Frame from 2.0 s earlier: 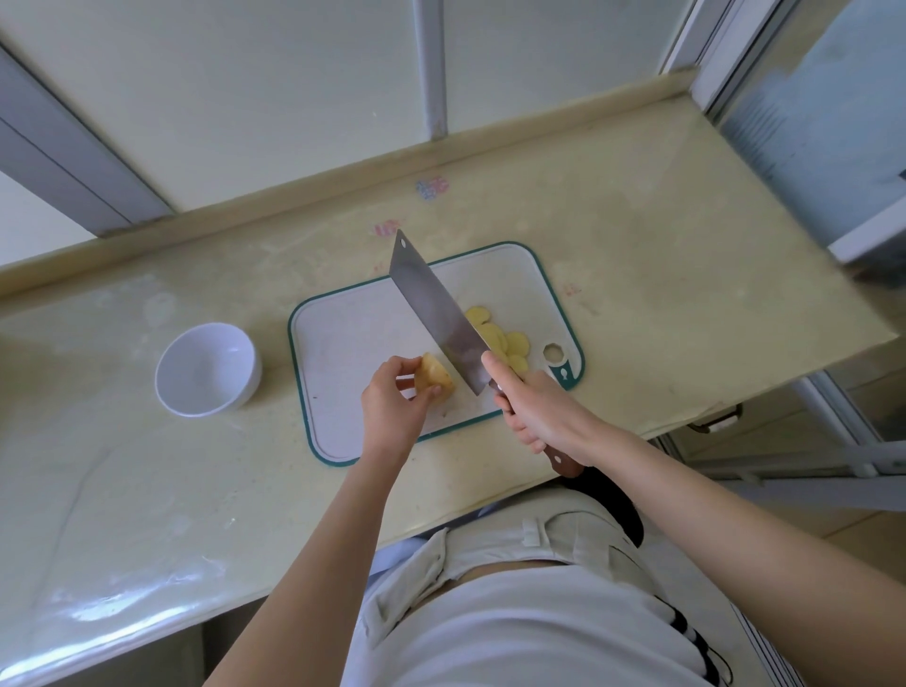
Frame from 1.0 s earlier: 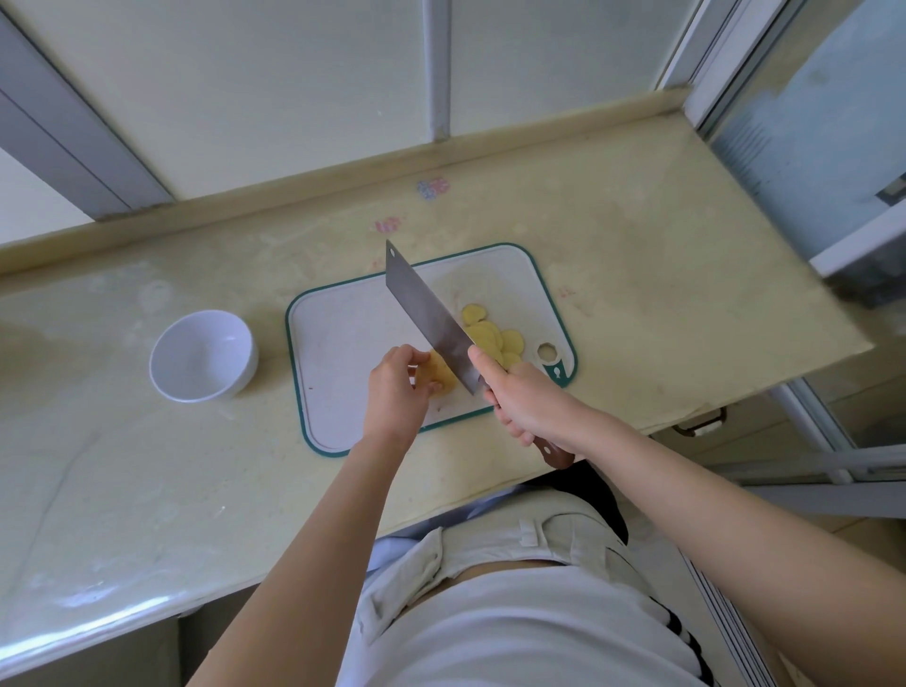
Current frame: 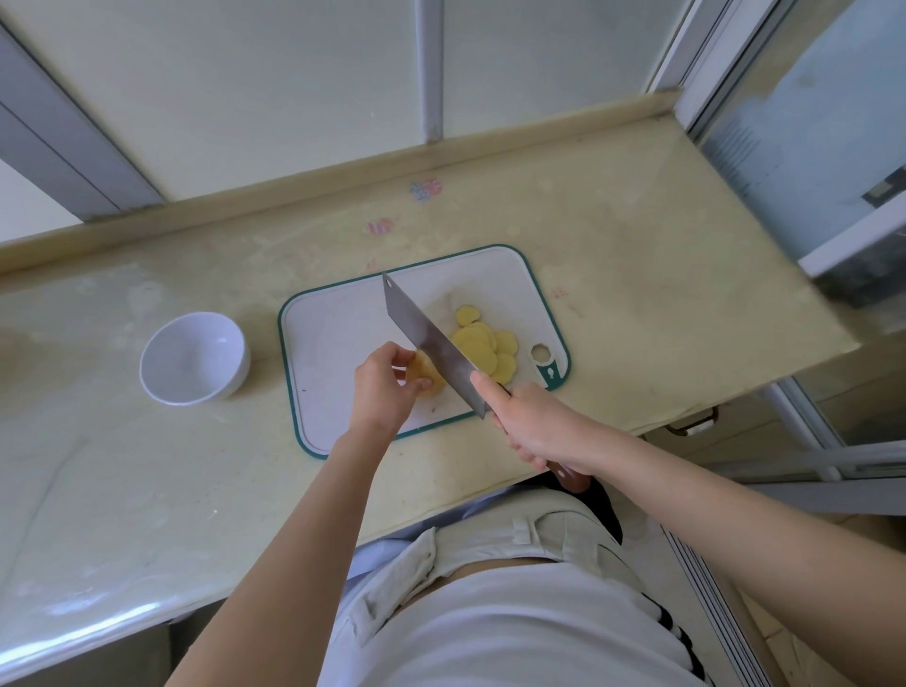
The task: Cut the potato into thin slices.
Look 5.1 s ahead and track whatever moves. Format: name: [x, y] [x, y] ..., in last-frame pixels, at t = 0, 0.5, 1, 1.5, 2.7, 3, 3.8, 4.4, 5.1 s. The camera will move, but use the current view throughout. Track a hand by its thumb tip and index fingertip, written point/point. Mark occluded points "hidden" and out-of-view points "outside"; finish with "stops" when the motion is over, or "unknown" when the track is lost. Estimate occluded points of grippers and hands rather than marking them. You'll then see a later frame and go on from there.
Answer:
cleaver with wooden handle: [449, 361] [422, 340] [422, 343] [429, 353] [433, 328] [431, 343] [422, 331] [450, 364] [422, 344]
right hand: [468, 369]/[504, 419] [442, 349]/[471, 401] [443, 359]/[473, 407] [453, 376]/[483, 421] [461, 350]/[494, 394] [461, 363]/[495, 411] [441, 340]/[474, 395] [476, 378]/[510, 429] [439, 351]/[470, 407]

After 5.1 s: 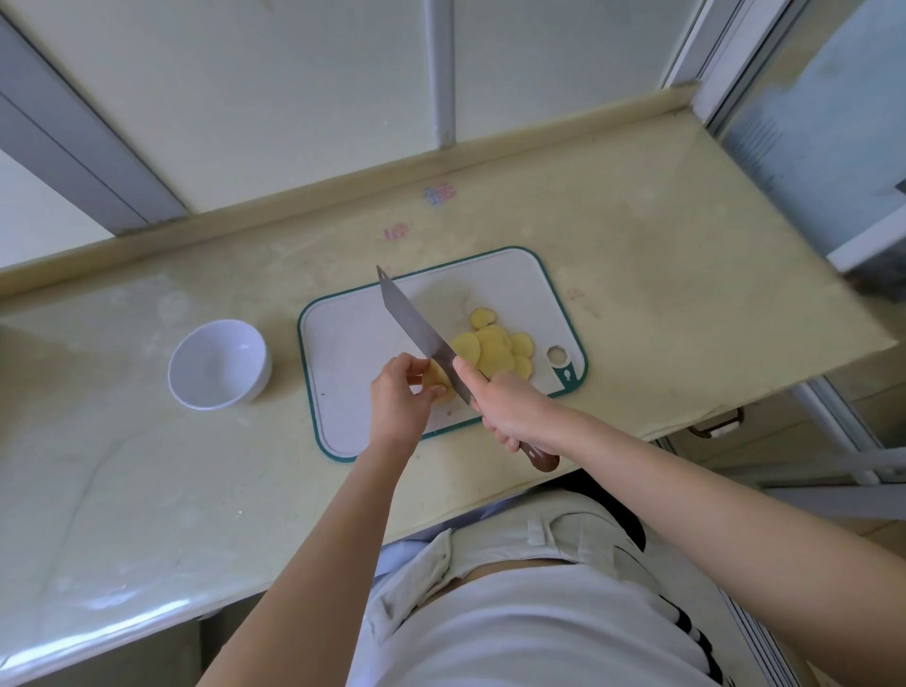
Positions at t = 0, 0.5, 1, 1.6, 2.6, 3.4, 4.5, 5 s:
cleaver with wooden handle: [436, 348] [464, 378] [436, 358] [440, 349] [440, 352] [429, 345] [437, 355] [459, 378]
right hand: [453, 355]/[485, 411] [488, 390]/[524, 444] [460, 378]/[492, 428] [468, 365]/[494, 408] [472, 370]/[502, 417] [452, 359]/[483, 414] [457, 373]/[482, 429] [483, 390]/[507, 446]

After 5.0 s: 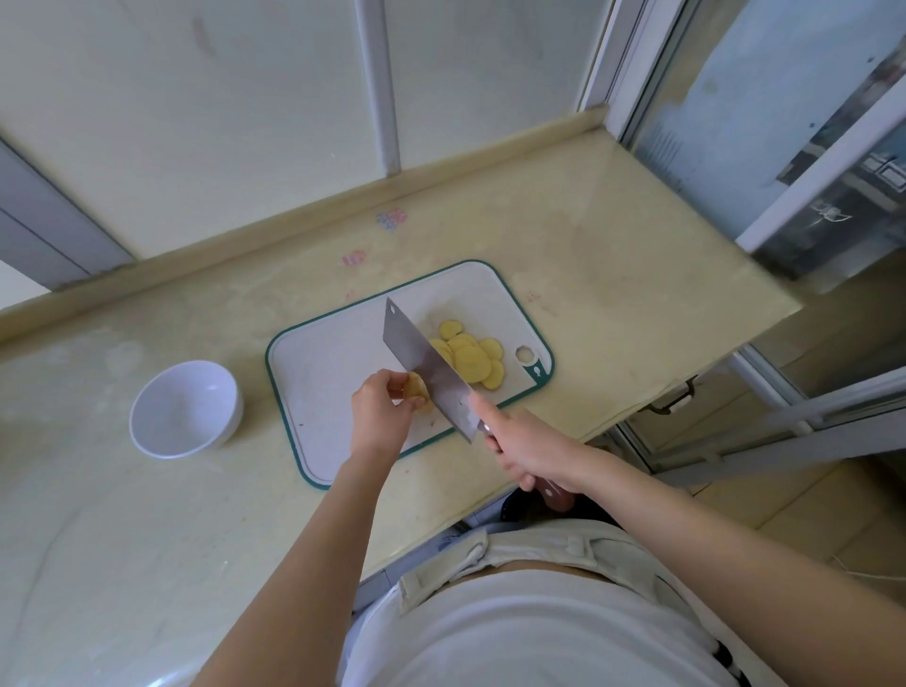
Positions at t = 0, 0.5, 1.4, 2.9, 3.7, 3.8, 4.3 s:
cleaver with wooden handle: [442, 382] [433, 376] [405, 363] [416, 367] [420, 367] [420, 366] [412, 349]
right hand: [466, 391]/[497, 440] [456, 385]/[483, 430] [430, 382]/[458, 423] [444, 381]/[477, 423] [447, 379]/[478, 422] [446, 379]/[477, 422] [436, 361]/[463, 410]

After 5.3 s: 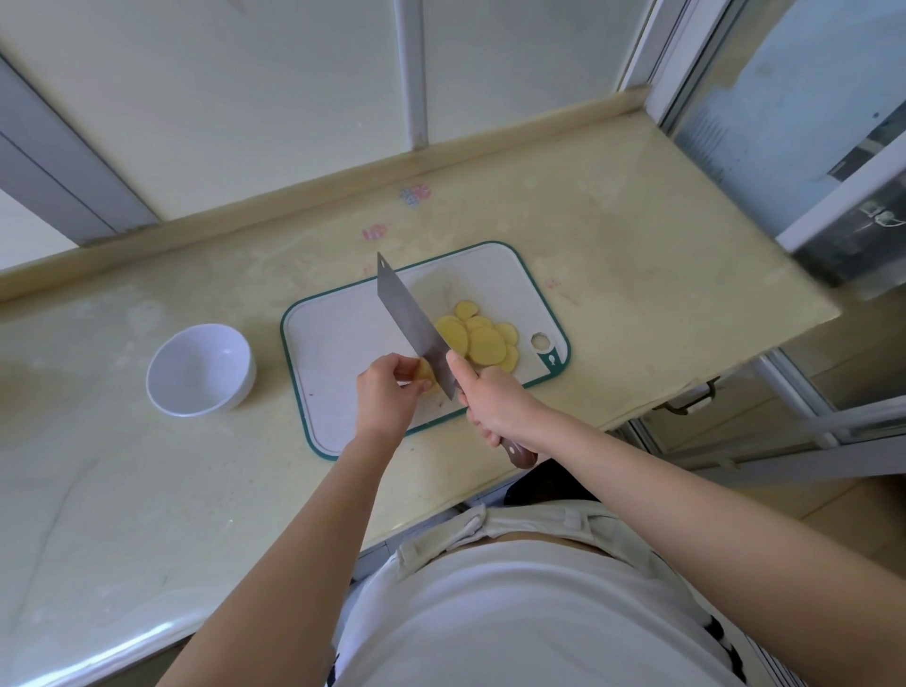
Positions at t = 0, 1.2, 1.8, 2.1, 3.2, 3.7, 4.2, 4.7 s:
cleaver with wooden handle: [428, 339] [420, 349] [417, 343] [426, 332] [423, 345] [424, 361] [410, 350] [406, 345]
right hand: [448, 350]/[468, 406] [444, 367]/[471, 412] [445, 358]/[467, 402] [447, 342]/[473, 382] [450, 363]/[483, 403] [451, 378]/[489, 425] [431, 364]/[462, 416] [426, 362]/[456, 408]

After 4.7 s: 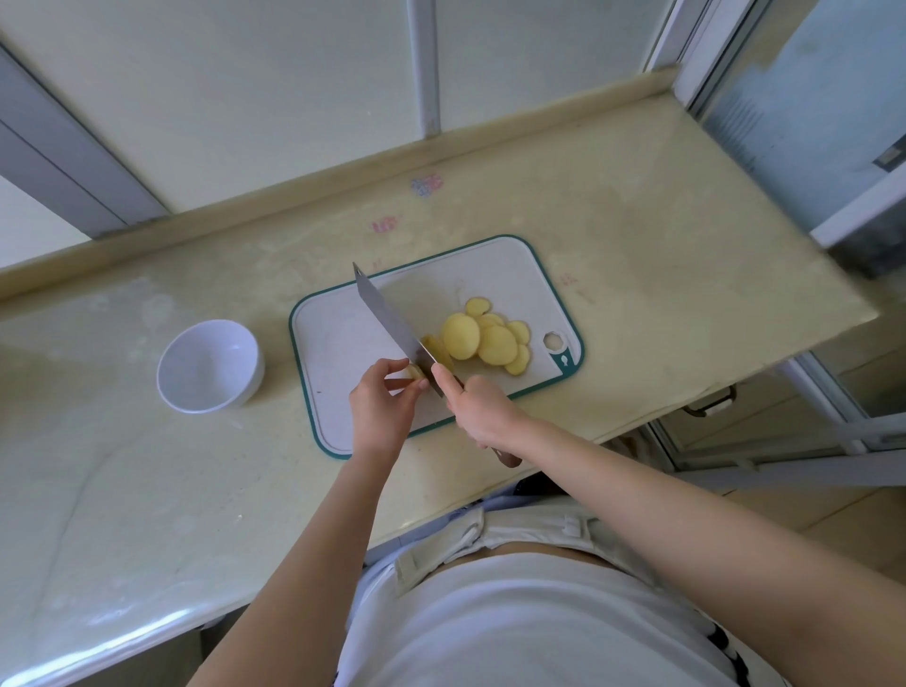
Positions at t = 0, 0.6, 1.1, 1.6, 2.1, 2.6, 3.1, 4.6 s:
peeled potato: [413, 373] [413, 373] [412, 371] [412, 369] [417, 372] [418, 373] [415, 377] [405, 396]
left hand: [423, 378]/[409, 363] [422, 376]/[404, 363] [418, 375]/[401, 360] [419, 376]/[402, 361] [422, 379]/[408, 359] [424, 381]/[409, 358] [426, 383]/[405, 362] [332, 317]/[332, 305]
right hand: [434, 363]/[463, 412] [452, 356]/[482, 402] [455, 364]/[484, 412] [445, 358]/[474, 408] [447, 357]/[471, 406] [455, 366]/[479, 414] [428, 363]/[451, 417] [438, 390]/[474, 405]

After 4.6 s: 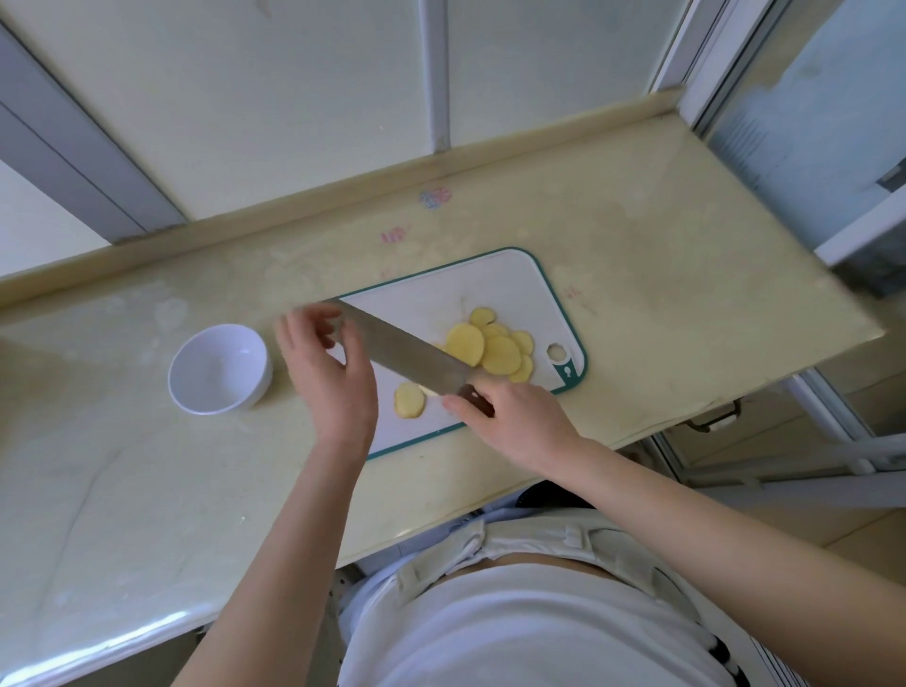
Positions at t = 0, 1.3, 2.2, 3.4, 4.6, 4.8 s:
cleaver with wooden handle: [423, 363] [453, 357] [460, 359] [456, 362] [448, 360] [447, 359]
pale oval potato slice: [429, 388] [429, 388] [414, 392] hidden [411, 410] [411, 411]
small round potato slice: hidden hidden [430, 375] [427, 376] [410, 405] [411, 406]
left hand: [340, 323]/[341, 312] [374, 377]/[379, 359] [394, 387]/[400, 380] [426, 376]/[424, 355] [410, 411]/[405, 381] [408, 417]/[406, 392]
right hand: [442, 397]/[477, 413] [488, 389]/[513, 433] [488, 381]/[508, 425] [480, 380]/[502, 426] [475, 382]/[498, 426] [473, 383]/[496, 427]

